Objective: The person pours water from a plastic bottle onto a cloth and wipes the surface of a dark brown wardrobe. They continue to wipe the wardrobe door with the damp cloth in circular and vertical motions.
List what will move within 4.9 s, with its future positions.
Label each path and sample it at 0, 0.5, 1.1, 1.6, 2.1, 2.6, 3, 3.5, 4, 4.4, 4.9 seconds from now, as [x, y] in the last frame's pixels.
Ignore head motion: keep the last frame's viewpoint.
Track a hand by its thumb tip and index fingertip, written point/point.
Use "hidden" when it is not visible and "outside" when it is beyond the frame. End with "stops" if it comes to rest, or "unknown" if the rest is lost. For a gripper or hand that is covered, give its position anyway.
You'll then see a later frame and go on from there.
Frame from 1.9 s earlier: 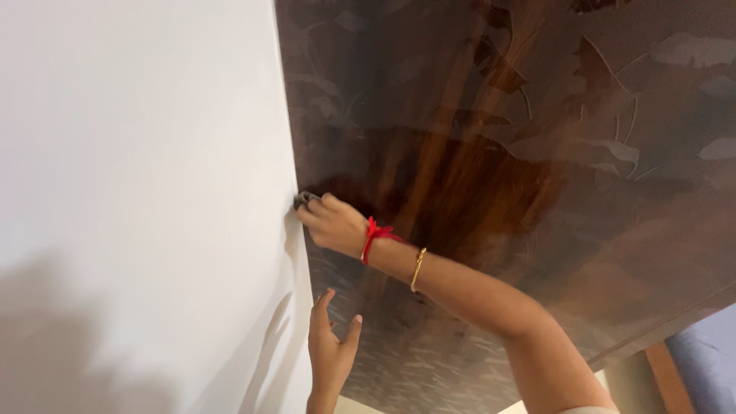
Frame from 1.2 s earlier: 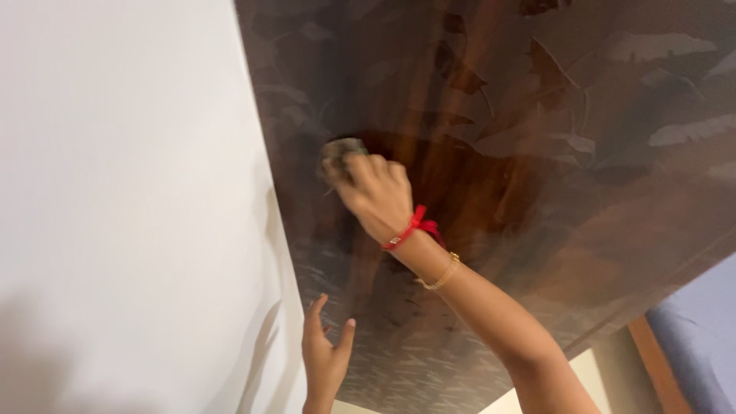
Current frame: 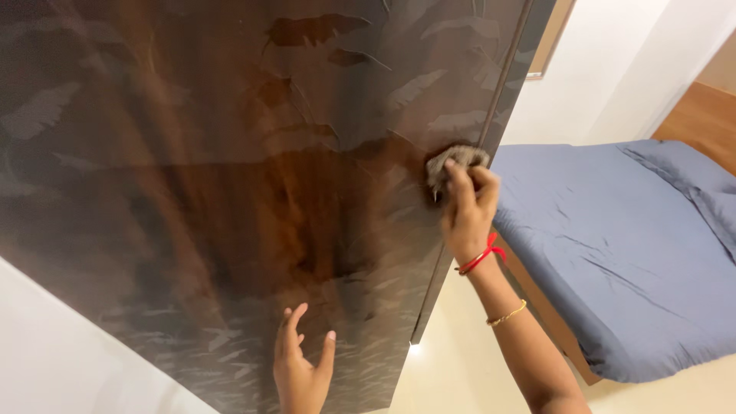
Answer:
grey-brown cleaning cloth: [455, 166] [432, 195] [416, 232] [409, 224] [415, 245] [434, 236] [433, 222] [446, 221] [453, 204] [426, 135] [238, 170]
left hand: [330, 332]/[302, 304] [373, 319]/[345, 294] [406, 247]/[387, 231] [409, 241]/[407, 222] [418, 254]/[421, 236] [436, 242]/[442, 227] [447, 229]/[455, 210] [457, 227]/[466, 207] [461, 209]/[470, 190] [444, 149]/[457, 127] [257, 173]/[257, 159]
right hand: [448, 197]/[442, 174] [432, 225]/[424, 200] [425, 251]/[433, 223] [428, 267]/[428, 224] [448, 288]/[466, 241] [437, 294]/[455, 242] [440, 297]/[454, 244] [440, 300]/[448, 249] [440, 300]/[444, 253] [438, 292]/[444, 253] [445, 274]/[450, 251]

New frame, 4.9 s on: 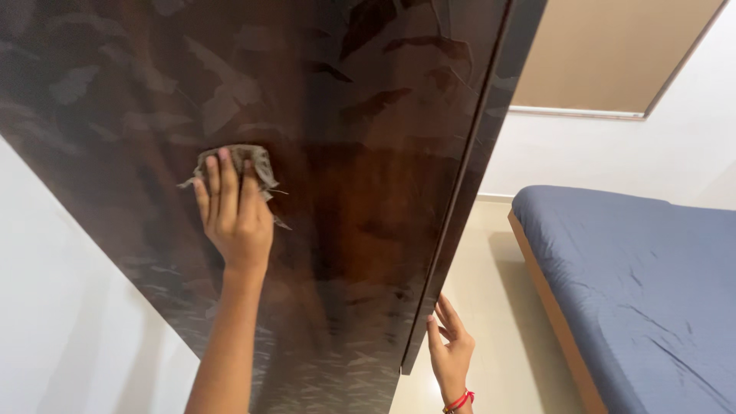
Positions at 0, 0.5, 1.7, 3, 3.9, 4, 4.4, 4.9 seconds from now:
grey-brown cleaning cloth: [236, 169] [363, 178] [267, 174] [133, 272] [278, 278] [275, 279] [255, 274] [206, 278]
left hand: [254, 175]/[256, 163] [355, 189]/[362, 169] [256, 179]/[262, 163] [160, 276]/[159, 270] [281, 291]/[277, 281] [273, 289]/[271, 280] [265, 286]/[264, 278] [222, 283]/[227, 284]
right hand: [432, 317]/[444, 294] [442, 315]/[453, 298] [359, 341]/[377, 298] [353, 336]/[364, 299] [343, 334]/[359, 305] [345, 333]/[360, 306] [343, 337]/[357, 315] [345, 338]/[357, 318]

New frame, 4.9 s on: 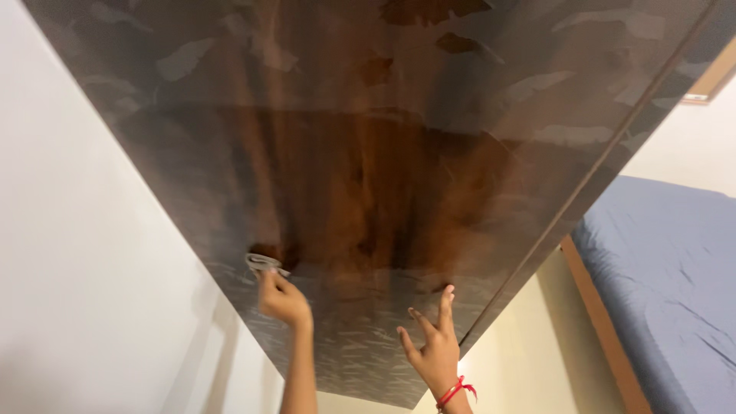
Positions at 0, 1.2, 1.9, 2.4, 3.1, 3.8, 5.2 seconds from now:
grey-brown cleaning cloth: [263, 265] [446, 311] [483, 283] [491, 275] [483, 288] [522, 270] [486, 292]
left hand: [278, 270]/[283, 271] [385, 319]/[383, 314] [385, 331]/[357, 293] [382, 330]/[363, 292] [392, 337]/[388, 296] [395, 342]/[391, 300] [359, 335]/[345, 313]
right hand: [400, 328]/[412, 310] [455, 315]/[463, 310] [450, 290]/[461, 282] [464, 284]/[473, 278] [479, 298]/[479, 291] [507, 286]/[508, 277] [466, 295]/[483, 289]

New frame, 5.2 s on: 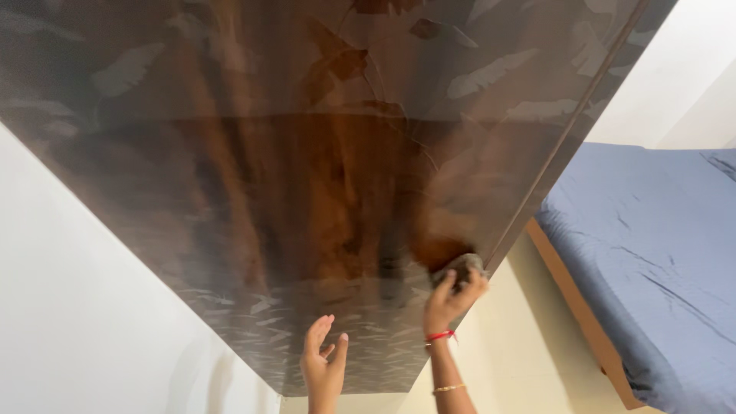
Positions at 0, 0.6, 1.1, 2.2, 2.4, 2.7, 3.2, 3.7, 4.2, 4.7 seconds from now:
grey-brown cleaning cloth: [459, 270] [390, 275] [409, 269] [443, 265] [454, 252] [416, 268] [401, 271] [397, 260] [409, 252] [413, 244]
left hand: [344, 335]/[327, 316] [325, 334]/[297, 319] [305, 342]/[281, 328] [355, 350]/[338, 331] [369, 356]/[356, 337] [369, 354]/[357, 337] [358, 347]/[345, 331] [353, 347]/[340, 330] [359, 346]/[345, 329] [345, 349]/[332, 332]
right hand: [441, 276]/[456, 268] [366, 283]/[377, 274] [392, 278]/[407, 267] [438, 282]/[437, 270] [451, 277]/[450, 261] [423, 279]/[419, 277] [416, 288]/[402, 275] [410, 281]/[396, 273] [423, 269]/[415, 264] [422, 262]/[412, 255]

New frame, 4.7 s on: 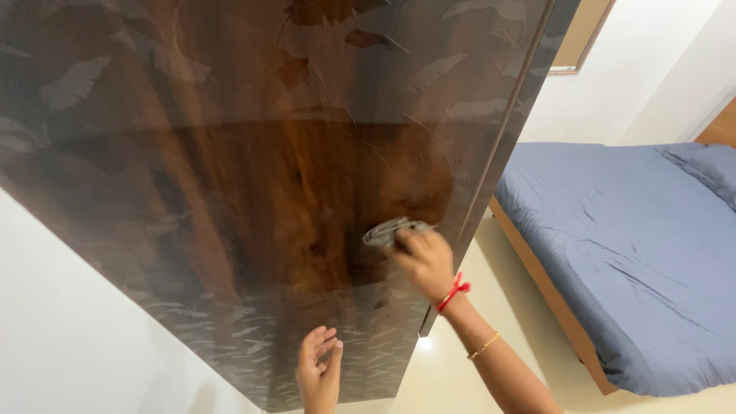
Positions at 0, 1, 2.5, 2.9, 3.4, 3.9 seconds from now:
grey-brown cleaning cloth: [396, 232] [361, 221] [404, 236] [411, 230] [448, 203] [397, 215]
left hand: [337, 344]/[323, 328] [305, 337]/[294, 330] [320, 303]/[307, 285] [313, 305]/[301, 286] [317, 304]/[303, 286] [335, 299]/[320, 281]
right hand: [405, 249]/[395, 242] [369, 245]/[351, 226] [402, 258]/[387, 242] [411, 251]/[398, 232] [434, 236]/[430, 213] [390, 248]/[378, 231]

